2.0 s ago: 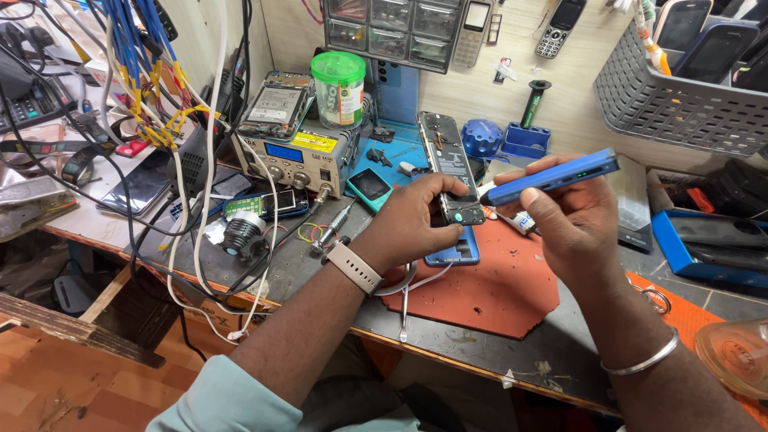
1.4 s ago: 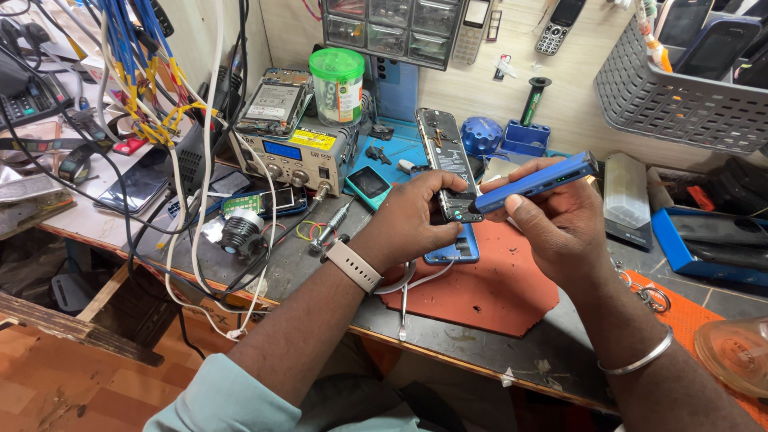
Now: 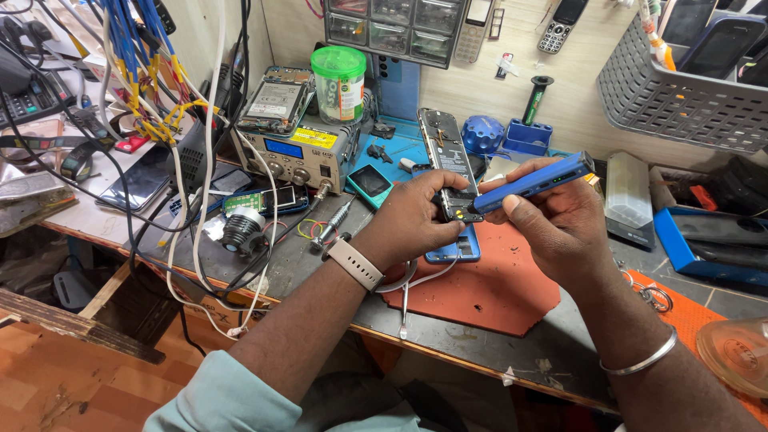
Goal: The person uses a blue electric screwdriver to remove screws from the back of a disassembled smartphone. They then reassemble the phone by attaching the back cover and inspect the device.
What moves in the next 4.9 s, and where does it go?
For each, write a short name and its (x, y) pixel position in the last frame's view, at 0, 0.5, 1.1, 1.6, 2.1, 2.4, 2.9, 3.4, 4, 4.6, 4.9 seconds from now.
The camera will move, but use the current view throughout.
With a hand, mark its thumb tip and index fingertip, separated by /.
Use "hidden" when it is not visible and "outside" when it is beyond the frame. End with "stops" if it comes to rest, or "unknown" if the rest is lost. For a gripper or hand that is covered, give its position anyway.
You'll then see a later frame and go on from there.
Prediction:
disassembled smartphone: (448, 164) (448, 165) (449, 164) (446, 162) (421, 137) (421, 137) (412, 139) (404, 160) (428, 189) (423, 186) (418, 175)
blue electric screwdriver: (529, 185) (529, 184) (527, 186) (552, 168) (501, 209) (502, 213) (536, 184) (504, 186) (528, 180) (522, 184) (535, 180)
left hand: (462, 228)/(466, 187) (462, 228)/(465, 187) (462, 229)/(467, 186) (460, 211)/(457, 180) (412, 163)/(396, 124) (412, 161)/(396, 121) (406, 159)/(401, 130) (397, 169)/(393, 130) (440, 206)/(438, 197) (436, 205)/(432, 199) (420, 204)/(426, 168)
right hand: (514, 203)/(512, 177) (513, 203)/(511, 177) (509, 204)/(509, 179) (541, 181)/(546, 156) (485, 220)/(511, 202) (477, 221)/(512, 206) (502, 193)/(510, 183) (486, 194)/(494, 176) (514, 192)/(524, 169) (504, 196)/(513, 173) (512, 199)/(528, 172)

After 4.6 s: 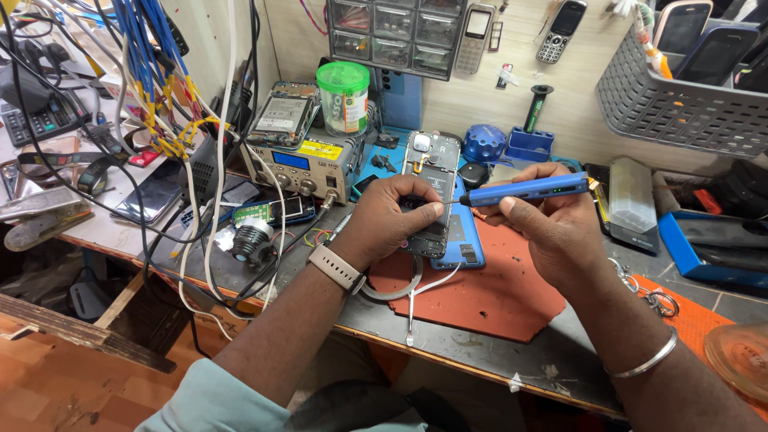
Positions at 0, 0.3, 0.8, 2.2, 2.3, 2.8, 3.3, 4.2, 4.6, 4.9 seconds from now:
disassembled smartphone: (427, 194) (422, 183) (412, 174) (417, 174) (417, 175) (417, 175) (413, 175) (401, 173) stops
blue electric screwdriver: (524, 191) (538, 186) (522, 195) (516, 198) (515, 198) (515, 197) (521, 197) (502, 171) (489, 184) (474, 186)
left hand: (441, 213)/(436, 206) (424, 211)/(430, 177) (412, 206)/(418, 164) (418, 208)/(423, 162) (418, 208)/(423, 161) (417, 207)/(423, 161) (413, 200)/(419, 158) (401, 184)/(408, 163) (403, 188)/(409, 173) (404, 188)/(410, 174)
right hand: (508, 203)/(516, 180) (515, 205)/(530, 179) (505, 214)/(520, 186) (497, 215)/(513, 188) (497, 214)/(514, 188) (495, 215)/(513, 188) (505, 211)/(521, 183) (490, 182)/(494, 162) (475, 194)/(488, 177) (461, 195)/(472, 182)

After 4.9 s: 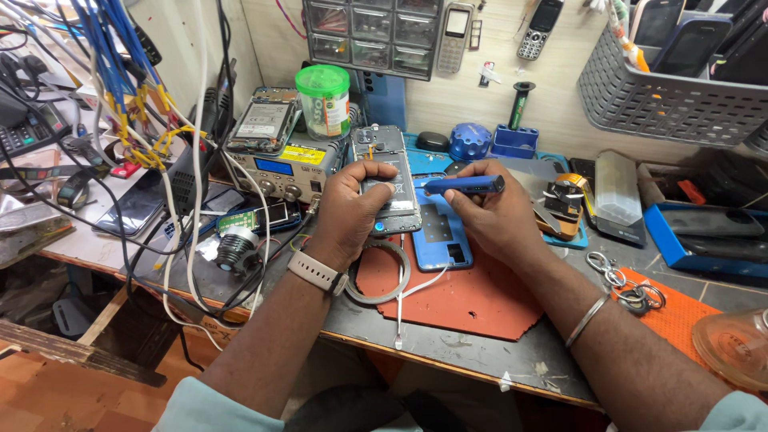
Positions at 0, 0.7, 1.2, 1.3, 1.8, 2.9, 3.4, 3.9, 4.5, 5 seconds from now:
disassembled smartphone: (386, 179) (411, 193) (407, 191) (407, 189) (406, 191) (401, 178) stops
blue electric screwdriver: (462, 185) (504, 178) (504, 180) (507, 178) (503, 180) (491, 192) (489, 193) (486, 195) stops
left hand: (391, 189)/(397, 175) (424, 207)/(424, 203) (422, 212)/(420, 208) (423, 213)/(420, 207) (424, 216)/(421, 209) (406, 212)/(410, 171) stops
right hand: (449, 195)/(459, 181) (494, 188)/(508, 164) (495, 190)/(512, 162) (496, 190)/(513, 161) (494, 192)/(510, 164) (477, 211)/(496, 177) (474, 213)/(493, 181) (472, 215)/(490, 182) (469, 217)/(486, 185) (467, 218)/(482, 187)

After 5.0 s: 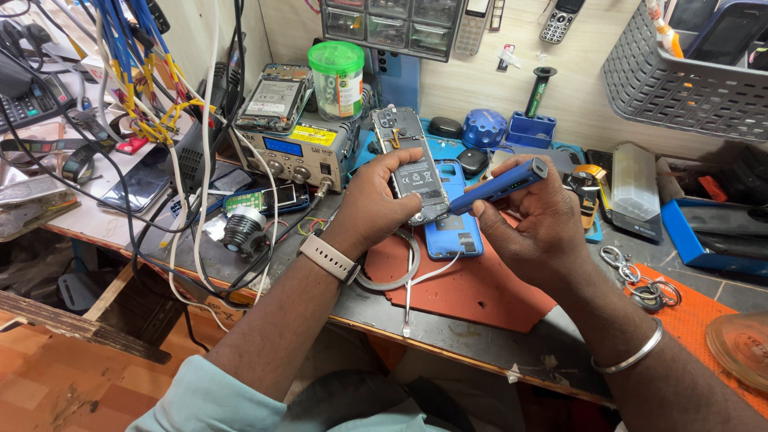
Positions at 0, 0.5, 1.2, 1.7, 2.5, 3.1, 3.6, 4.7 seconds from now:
disassembled smartphone: (410, 164) (411, 165) (406, 161) (403, 157) (401, 164) (408, 178) (423, 199) (448, 210)
blue electric screwdriver: (497, 188) (503, 187) (559, 156) (505, 198) (459, 261) stops
blue phone back cover: (452, 217) (452, 217) (452, 217) (452, 217) (560, 126) (519, 151) (481, 221) (481, 221)
left hand: (416, 199)/(421, 156) (416, 200)/(421, 157) (392, 165)/(414, 150) (374, 151)/(405, 141) (400, 174)/(392, 125) (394, 153)/(405, 147) (425, 171)/(429, 168) (439, 205)/(441, 178)
right hand: (479, 208)/(497, 176) (479, 208)/(497, 175) (526, 174)/(541, 143) (474, 218)/(515, 194) (543, 159)/(537, 144) (560, 143)/(505, 141) (491, 193)/(511, 158) (467, 204)/(473, 179)

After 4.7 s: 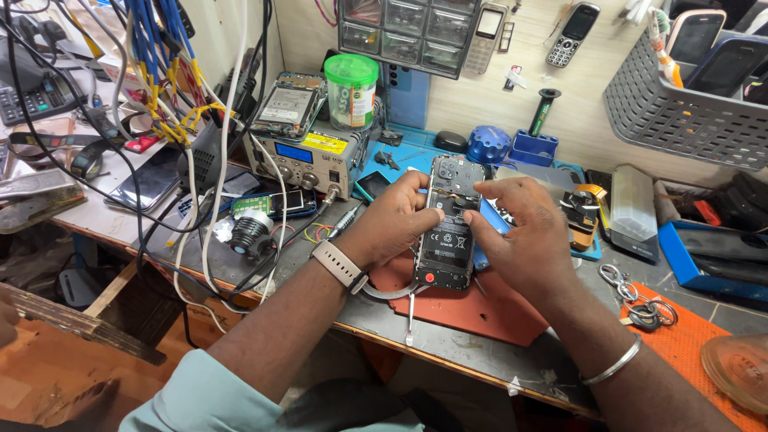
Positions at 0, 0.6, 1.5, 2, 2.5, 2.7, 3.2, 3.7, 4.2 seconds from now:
disassembled smartphone: (450, 222) (454, 229) (454, 229) (456, 229) (452, 231) (439, 214) (417, 198) (435, 195) (441, 203)
blue phone back cover: (488, 232) (488, 232) (488, 232) (488, 232) (488, 232) (488, 232) (490, 193) (515, 159) (453, 185)
left hand: (441, 216)/(444, 190) (447, 224)/(453, 199) (445, 223)/(450, 196) (446, 225)/(454, 195) (444, 202)/(451, 196) (426, 183)/(433, 176) (403, 173)/(407, 167) (416, 189)/(415, 161) (440, 206)/(430, 151)
right hand: (469, 217)/(476, 193) (475, 204)/(477, 199) (466, 218)/(474, 205) (480, 199)/(486, 189) (485, 194)/(515, 169) (481, 227)/(516, 195) (504, 209)/(497, 206) (580, 155)/(506, 158) (466, 229)/(489, 172)

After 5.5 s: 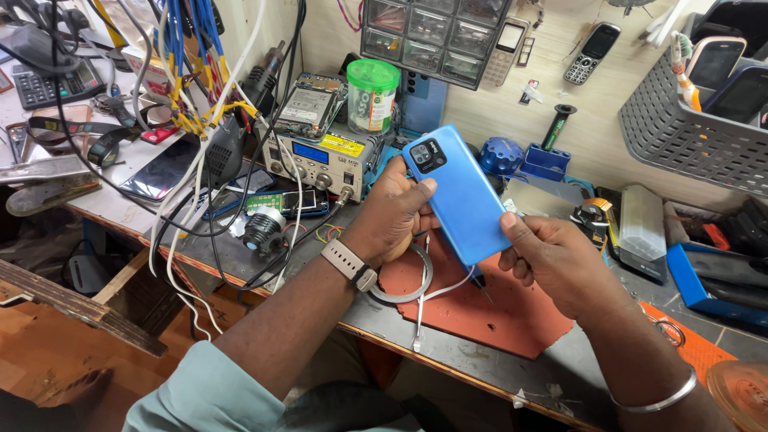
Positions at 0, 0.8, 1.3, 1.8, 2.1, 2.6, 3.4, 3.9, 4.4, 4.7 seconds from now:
disassembled smartphone: (456, 198) (477, 274) (467, 269) (445, 290) (445, 281) (442, 248) (431, 209) (425, 190) (431, 197) (441, 197)
blue phone back cover: (460, 196) (477, 274) (467, 269) (445, 290) (447, 280) (444, 247) (437, 208) (435, 188) (448, 189) (464, 189)
left hand: (432, 180)/(432, 161) (464, 239)/(486, 216) (461, 206)/(476, 222) (468, 233)/(478, 248) (460, 215)/(472, 230) (439, 184)/(450, 197) (406, 155)/(440, 164) (424, 164)/(426, 168) (433, 173)/(431, 172) (442, 182)/(440, 167)
right hand: (507, 219)/(499, 254) (528, 201)/(529, 239) (528, 202)/(520, 233) (497, 223)/(486, 252) (512, 209)/(493, 243) (480, 236)/(476, 261) (452, 251)/(450, 276) (462, 258)/(472, 265) (457, 255)/(487, 274) (468, 248)/(491, 271)

